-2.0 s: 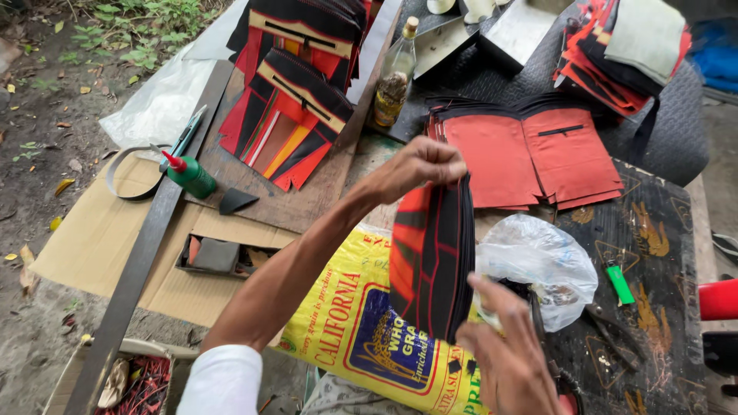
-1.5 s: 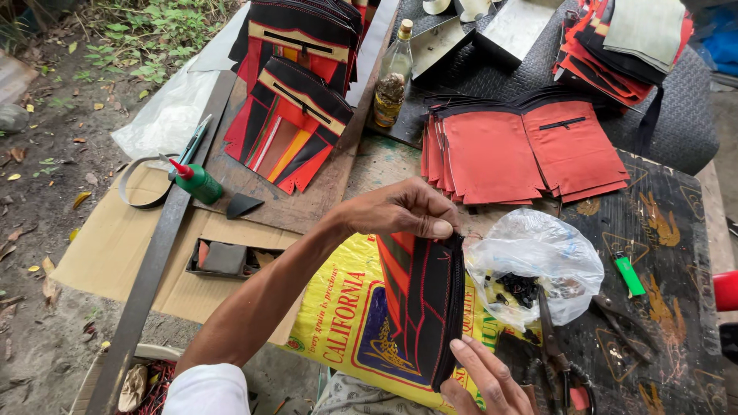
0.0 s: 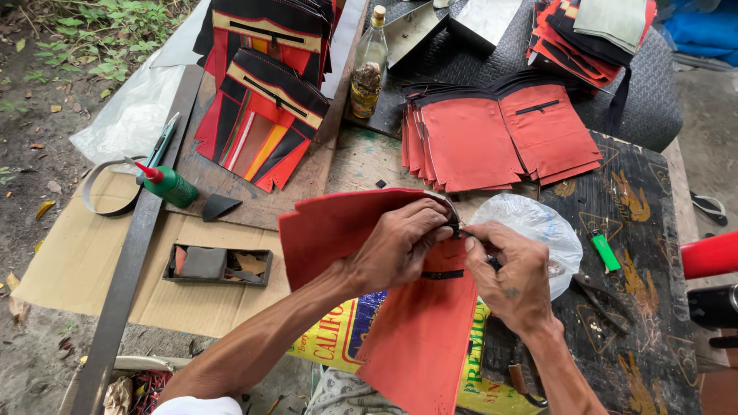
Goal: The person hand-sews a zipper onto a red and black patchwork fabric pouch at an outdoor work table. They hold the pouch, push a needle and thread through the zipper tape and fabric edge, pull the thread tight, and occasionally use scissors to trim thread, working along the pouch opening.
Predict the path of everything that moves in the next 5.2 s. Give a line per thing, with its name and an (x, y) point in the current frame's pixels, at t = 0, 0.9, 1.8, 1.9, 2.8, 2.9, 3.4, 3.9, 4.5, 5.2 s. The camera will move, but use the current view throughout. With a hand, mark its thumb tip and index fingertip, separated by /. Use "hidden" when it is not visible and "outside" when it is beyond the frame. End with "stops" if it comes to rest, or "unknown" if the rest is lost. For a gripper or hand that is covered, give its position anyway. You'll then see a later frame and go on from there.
red and black patchwork pouch: (398, 282) (411, 288) (391, 249) (388, 235) (389, 232) (391, 228) (380, 242) (412, 233) (407, 247) (404, 270)
left hand: (443, 233)/(446, 224) (454, 248)/(453, 246) (455, 228)/(443, 224) (458, 224)/(451, 222) (446, 234)/(460, 229) (441, 228)/(457, 235) (418, 233)/(415, 223) (428, 212)/(423, 206) (434, 222)/(430, 214) (439, 235)/(418, 230)
right hand: (472, 241)/(466, 232) (475, 257)/(469, 236) (487, 234)/(470, 225) (475, 246)/(470, 220) (464, 232)/(466, 219) (462, 231)/(463, 219) (452, 224)/(459, 215) (476, 219)/(479, 212) (483, 227)/(485, 219) (479, 239)/(477, 233)

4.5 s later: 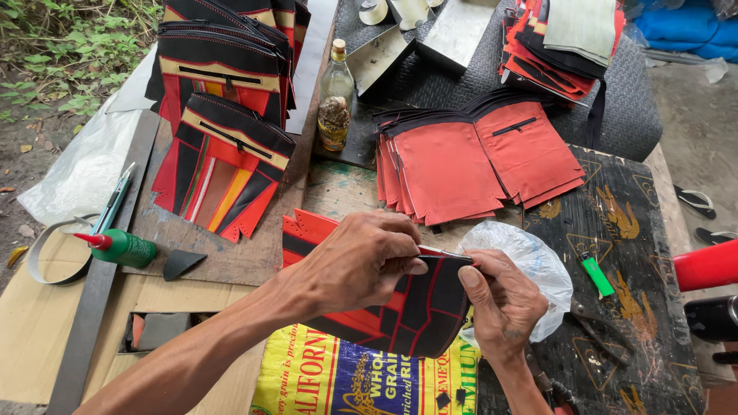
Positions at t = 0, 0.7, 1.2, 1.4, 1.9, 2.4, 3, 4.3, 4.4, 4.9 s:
red and black patchwork pouch: (386, 297) (384, 323) (374, 349) (380, 334) (381, 344) (402, 363) (398, 389) (367, 297) (373, 302) (416, 352)
large metal scissors: (548, 386) (548, 386) (548, 386) (548, 386) (548, 386) (535, 377) outside (560, 394) (547, 397) (539, 343)
left hand: (412, 272)/(406, 263) (417, 285)/(395, 281) (423, 312)/(422, 283) (407, 268)/(396, 262) (390, 268)/(392, 270) (467, 315)/(468, 304) (453, 326)/(459, 316) (452, 309)/(448, 307) (445, 297)/(466, 288) (473, 292)/(478, 276)
right hand: (466, 269)/(468, 257) (462, 281)/(460, 274) (442, 291)/(441, 286) (450, 302)/(438, 272) (448, 339)/(444, 331) outside/(550, 397) outside (546, 408)/outside (550, 411)/(573, 414) (536, 352)/(561, 360)

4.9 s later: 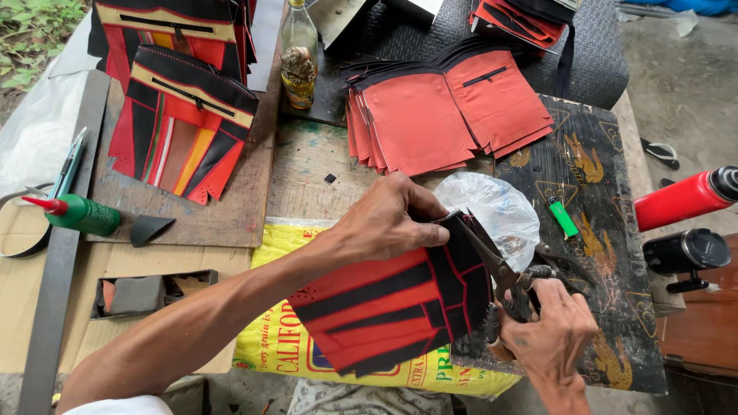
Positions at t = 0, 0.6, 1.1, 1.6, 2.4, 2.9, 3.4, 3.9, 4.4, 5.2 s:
red and black patchwork pouch: (392, 297) (393, 302) (393, 304) (351, 245) (374, 245) (364, 249) stops
large metal scissors: (505, 277) (509, 277) (514, 277) (533, 289) (524, 304) (513, 338) (496, 327) (503, 339) (492, 335) (488, 326)
left hand: (444, 236)/(449, 222) (446, 239)/(452, 227) (445, 238)/(446, 225) (430, 230)/(430, 224) (429, 291)/(427, 283) (444, 298)/(428, 284) (421, 286)/(420, 282) (427, 295)/(415, 288) (419, 282)/(419, 281) (427, 273)/(426, 276)
right hand: (508, 292)/(530, 297) (518, 285)/(540, 301) (528, 285)/(550, 299) (527, 307)/(559, 310) (551, 323)/(583, 336) (517, 383)/(544, 382) (494, 366)/(520, 357) (496, 382)/(520, 374) (490, 371)/(515, 372) (499, 347)/(509, 357)

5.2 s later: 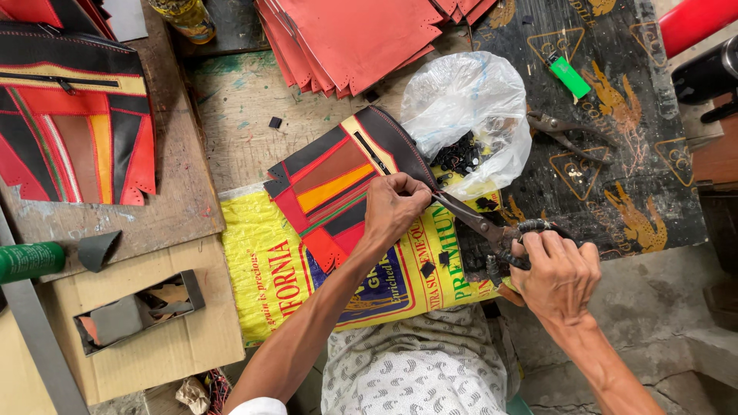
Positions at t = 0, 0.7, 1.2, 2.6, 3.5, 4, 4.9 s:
red and black patchwork pouch: (348, 184) (349, 183) (352, 183) (351, 182) (333, 187) (308, 227) (264, 210)
large metal scissors: (498, 236) (501, 222) (506, 214) (521, 230) (510, 149) (465, 134) (435, 144)
left hand: (425, 192)/(425, 195) (429, 190)/(426, 193) (430, 189)/(427, 194) (405, 196)/(434, 172) (347, 86)/(346, 78) (317, 137)/(331, 121) (207, 154)/(201, 94)
right hand: (518, 243)/(530, 251) (538, 235)/(545, 236) (552, 222)/(557, 226) (514, 251)/(539, 260) (495, 173)/(528, 175) (451, 152)/(483, 142) (427, 167)/(441, 153)

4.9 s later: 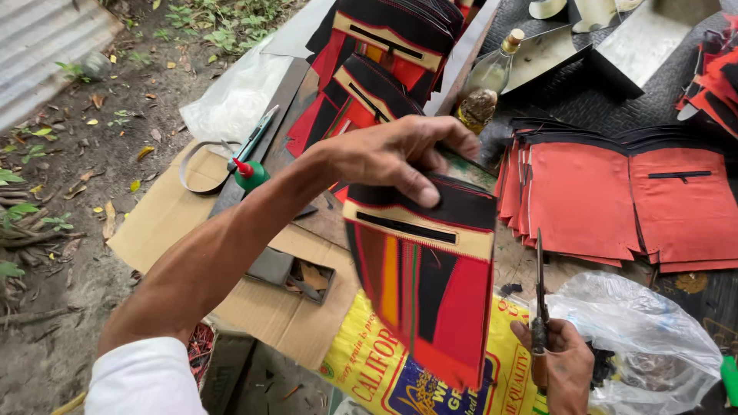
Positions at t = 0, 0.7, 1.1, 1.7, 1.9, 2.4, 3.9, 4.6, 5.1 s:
red and black patchwork pouch: (421, 271) (363, 176) (359, 156) stops
red and black patchwork pouch: (632, 196) (632, 196) (618, 195) (626, 192) (544, 212) (455, 270) (486, 360) (489, 300) (487, 276)
large metal scissors: (540, 317) (560, 318) (584, 287) (627, 308) (572, 265) (530, 229) (544, 248) stops
left hand: (423, 209)/(449, 172) (421, 134)/(435, 135) (517, 187)/(496, 189) (528, 174)/(521, 174) (448, 190)/(459, 168) (381, 272)/(371, 264) (539, 337)/(554, 320) (444, 233)/(455, 221) (475, 229)/(479, 218)
right hand: (519, 328)/(535, 326) (530, 337)/(545, 340) (545, 310)/(588, 320) (573, 319)/(611, 336) (529, 283)/(563, 292) (510, 247)/(526, 233) (549, 340)/(566, 304) (571, 302)/(582, 290) (550, 345)/(566, 338)

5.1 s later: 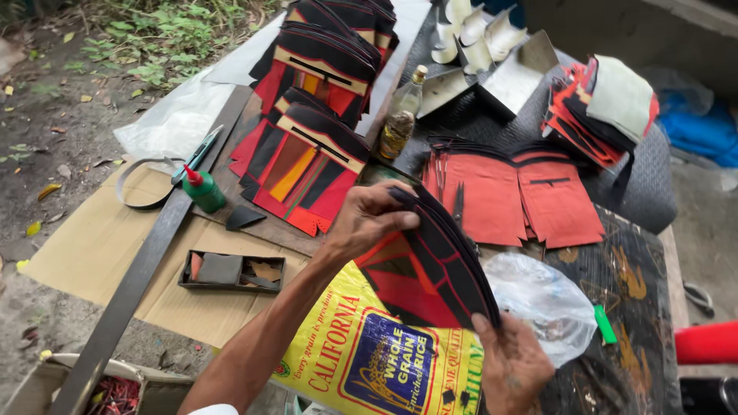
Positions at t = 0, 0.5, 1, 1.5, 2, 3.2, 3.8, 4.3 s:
red and black patchwork pouch: (424, 263) (414, 281) (410, 292) (409, 288) (361, 278) (369, 306) (369, 308) (369, 312)
large metal scissors: (458, 213) (458, 213) (458, 213) (458, 213) (458, 213) (482, 405) (488, 381) (489, 378)
left hand: (410, 221)/(412, 212) (428, 235)/(433, 227) (422, 237)/(427, 226) (421, 232)/(404, 206) (391, 234)/(411, 192) (426, 329)/(475, 323) (427, 334)/(474, 322) (428, 340)/(473, 328)
right hand: (482, 319)/(493, 312) (471, 334)/(474, 328) (469, 341)/(473, 335) (458, 351)/(469, 342) (466, 292)/(465, 285) outside outside/(510, 414) outside/(505, 411)

